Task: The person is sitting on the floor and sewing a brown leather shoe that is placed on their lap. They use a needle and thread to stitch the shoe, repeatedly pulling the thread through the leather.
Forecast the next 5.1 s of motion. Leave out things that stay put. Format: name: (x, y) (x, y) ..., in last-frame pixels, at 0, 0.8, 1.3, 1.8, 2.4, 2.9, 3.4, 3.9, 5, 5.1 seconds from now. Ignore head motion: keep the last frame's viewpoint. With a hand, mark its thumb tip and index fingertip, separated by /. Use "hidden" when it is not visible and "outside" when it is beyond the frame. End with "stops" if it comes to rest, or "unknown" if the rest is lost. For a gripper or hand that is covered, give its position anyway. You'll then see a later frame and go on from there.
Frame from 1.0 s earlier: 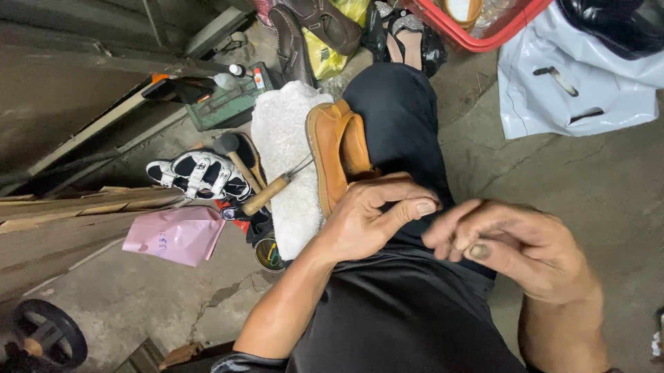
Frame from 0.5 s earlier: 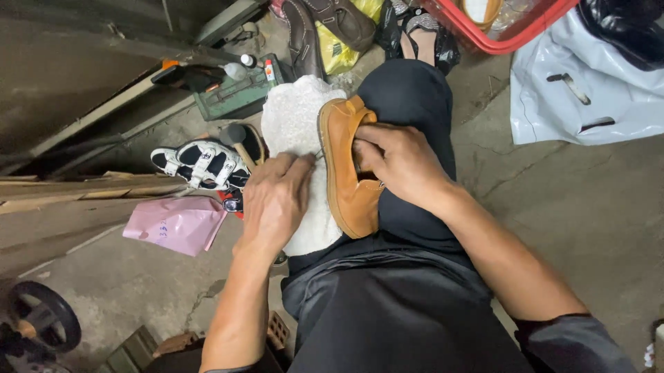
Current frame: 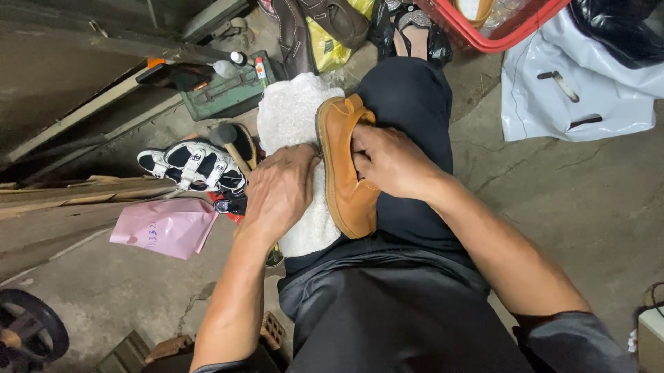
tan leather shoe: (342, 168) (347, 167) (351, 190) (343, 188) (346, 175) (350, 166) stops
wooden-handled stitching awl: hidden (286, 172) (271, 178) (260, 171) (168, 278) (146, 267) hidden hidden hidden hidden
dark sewing thread: hidden (307, 150) (296, 162) (299, 159) (290, 169) (287, 167) (292, 166) (319, 157) (298, 161) (304, 155)
left hand: (316, 161)/(308, 168) (331, 185)/(286, 165) (314, 189)/(273, 177) (290, 153)/(294, 146) (99, 278)/(90, 308) (118, 242)/(144, 256) (326, 190)/(312, 196) (309, 173)/(301, 195) (295, 197)/(301, 192) (280, 183)/(292, 176)
right hand: (355, 154)/(351, 157) (382, 161)/(393, 154) (297, 146)/(292, 140) (298, 140)/(303, 137) (315, 189)/(311, 136) (387, 163)/(393, 159) (423, 167)/(418, 180) (597, 140)/(609, 137) (373, 159)/(368, 144) (374, 158)/(372, 150)

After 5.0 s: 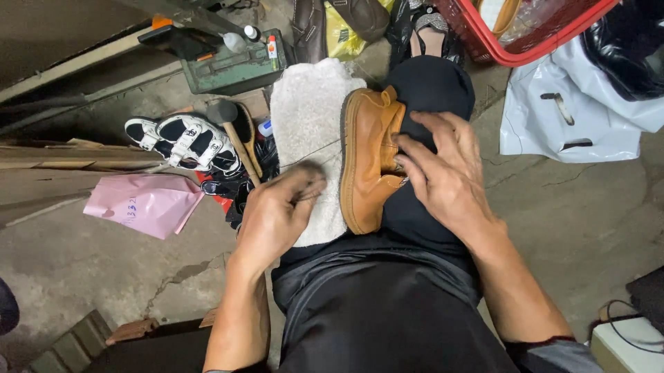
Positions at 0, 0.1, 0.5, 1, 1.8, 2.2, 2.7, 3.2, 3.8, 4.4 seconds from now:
tan leather shoe: (368, 161) (369, 159) (369, 156) (369, 156) (369, 156) (369, 153) (368, 149) (372, 146) (377, 147) (374, 160)
wooden-handled stitching awl: hidden hidden (303, 174) hidden hidden (318, 181) (316, 181) (320, 177) hidden hidden
dark sewing thread: (320, 149) (326, 144) (327, 143) (315, 149) (309, 154) (340, 149) (343, 148) (347, 156) (347, 164) (338, 171)
left hand: (317, 186)/(322, 181) (304, 170)/(316, 164) (304, 161)/(317, 154) (224, 195)/(226, 203) (231, 183)/(225, 177) (341, 164)/(344, 163) (333, 163)/(344, 153) (338, 157)/(353, 151) (347, 161)/(360, 158) (338, 173)/(351, 165)
right hand: (398, 156)/(395, 140) (399, 155)/(397, 147) (425, 168)/(431, 179) (399, 150)/(390, 139) (522, 124)/(502, 154) (407, 143)/(397, 141) (401, 163)/(379, 158) (413, 161)/(397, 159) (430, 175)/(413, 162) (429, 172)/(424, 153)

